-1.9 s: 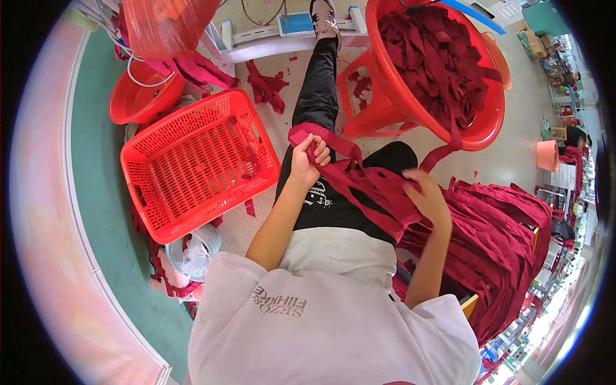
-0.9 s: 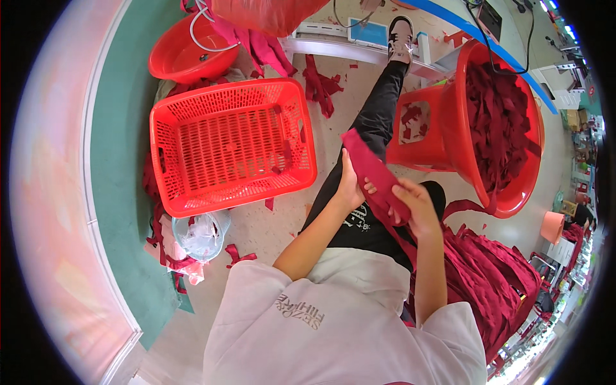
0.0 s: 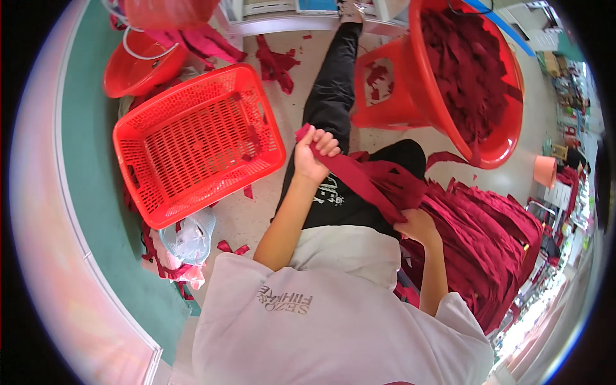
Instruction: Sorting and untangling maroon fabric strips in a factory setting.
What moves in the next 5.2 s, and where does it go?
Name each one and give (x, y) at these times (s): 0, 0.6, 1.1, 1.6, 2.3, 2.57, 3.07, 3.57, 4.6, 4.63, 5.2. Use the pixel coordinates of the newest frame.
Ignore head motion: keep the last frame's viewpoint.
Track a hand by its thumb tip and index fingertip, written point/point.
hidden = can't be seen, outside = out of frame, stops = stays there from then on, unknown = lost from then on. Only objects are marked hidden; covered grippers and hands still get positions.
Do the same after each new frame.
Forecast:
maroon fabric strip: hidden hidden hidden (444, 51) (596, 185) (547, 198) (460, 118) (441, 91) (348, 164) (347, 164) (359, 177)
left hand: (313, 125)/(314, 141) (313, 124)/(313, 139) (315, 124)/(315, 140) (319, 125)/(318, 141) (324, 125)/(326, 138) (324, 124)/(325, 138) (326, 123)/(327, 136) (325, 125)/(326, 139) (300, 125)/(325, 129) (297, 125)/(323, 129) (321, 121)/(323, 135)
right hand: (397, 224)/(403, 226) (380, 253)/(384, 253) (482, 134)/(481, 130) (447, 44)/(446, 39) unknown

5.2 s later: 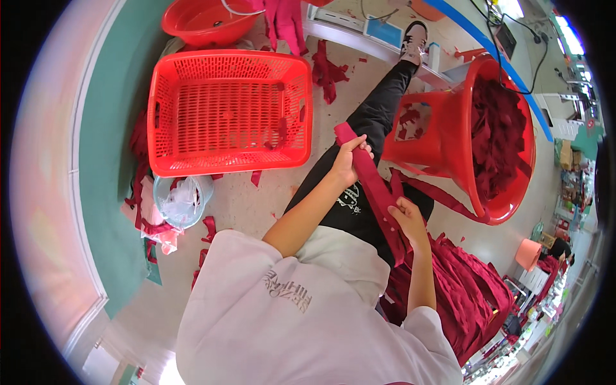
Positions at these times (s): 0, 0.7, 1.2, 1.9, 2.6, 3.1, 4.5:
bundle of maroon fabric strips: (392, 202) (396, 210) (390, 212) (390, 213) (396, 213) (397, 213) (397, 208)
maroon fabric strip: (379, 195) (407, 277) (380, 242) hidden hidden hidden hidden
maroon fabric strip: hidden hidden hidden (481, 163) (535, 271) (555, 214) (417, 239)
left hand: (363, 135)/(360, 147) (355, 131)/(352, 146) (352, 132)/(347, 146) (356, 134)/(354, 148) (361, 134)/(360, 147) (363, 133)/(369, 144) (358, 133)/(358, 145)
right hand: (389, 208)/(395, 214) (394, 284)/(395, 286) (377, 264)/(378, 261) (482, 160)/(484, 162) (554, 306)/(555, 311) unknown

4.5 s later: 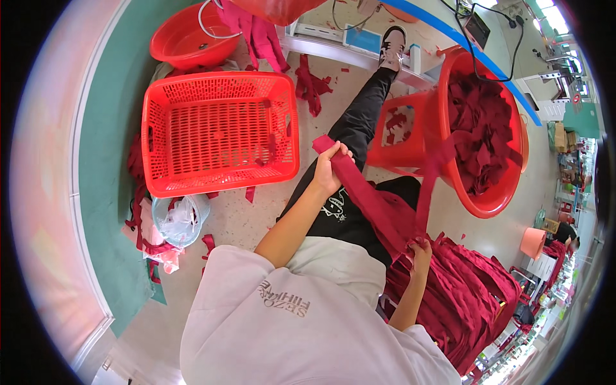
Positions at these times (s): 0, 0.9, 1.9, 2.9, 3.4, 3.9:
maroon fabric strip: hidden hidden hidden hidden (488, 155) (501, 163)
left hand: (339, 143)/(341, 154) (327, 139)/(326, 151) (336, 141)/(334, 152) stops
right hand: (413, 243)/(416, 236) (373, 280)/(365, 284) (362, 273)/(358, 273) (480, 157)/(480, 153) (490, 155)/(494, 153) (513, 165)/(514, 160)

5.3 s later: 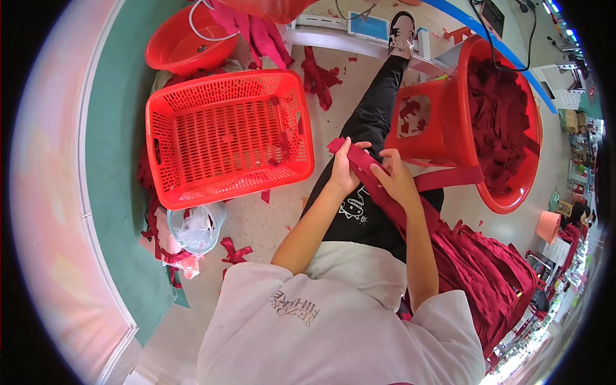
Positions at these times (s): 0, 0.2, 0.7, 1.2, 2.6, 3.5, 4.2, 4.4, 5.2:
bundle of maroon fabric strips: (395, 207) (396, 209) (405, 214) (401, 211) (401, 211) (398, 205) (393, 202) (392, 204) (398, 206)
maroon fabric strip: (375, 173) (380, 178) (391, 189) (436, 283) hidden hidden hidden hidden hidden
maroon fabric strip: hidden hidden hidden hidden (540, 156) (375, 120) (372, 161) (365, 160) (383, 184)
left hand: (349, 137)/(367, 144) (360, 139)/(371, 144) (354, 142)/(365, 148) (342, 137)/(341, 151) (350, 137)/(350, 150) (345, 134)/(359, 147) (363, 144)/(362, 146) (350, 142)/(361, 143) (344, 143)/(348, 151)
right hand: (379, 165)/(380, 158) (384, 180)/(387, 174) (373, 179)/(376, 171) (412, 280)/(416, 281) (547, 163)/(547, 156) (389, 128)/(382, 124) (374, 160)/(375, 152) (368, 163)/(370, 153) (384, 192)/(390, 176)

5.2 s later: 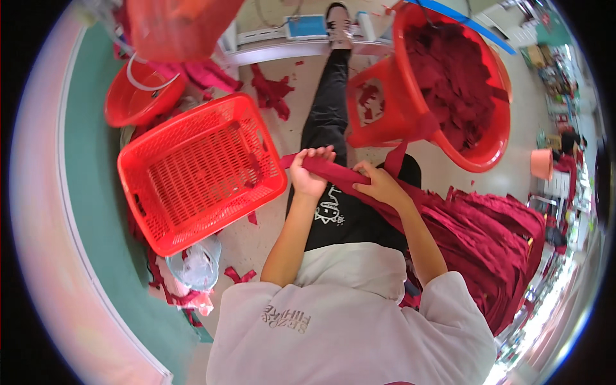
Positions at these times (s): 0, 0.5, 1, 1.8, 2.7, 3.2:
maroon fabric strip: (351, 178) (431, 201) (422, 220) hidden hidden hidden
right hand: (355, 185)/(356, 168) (421, 214)/(423, 207) (411, 283)/(410, 284) (481, 138)/(480, 133) unknown

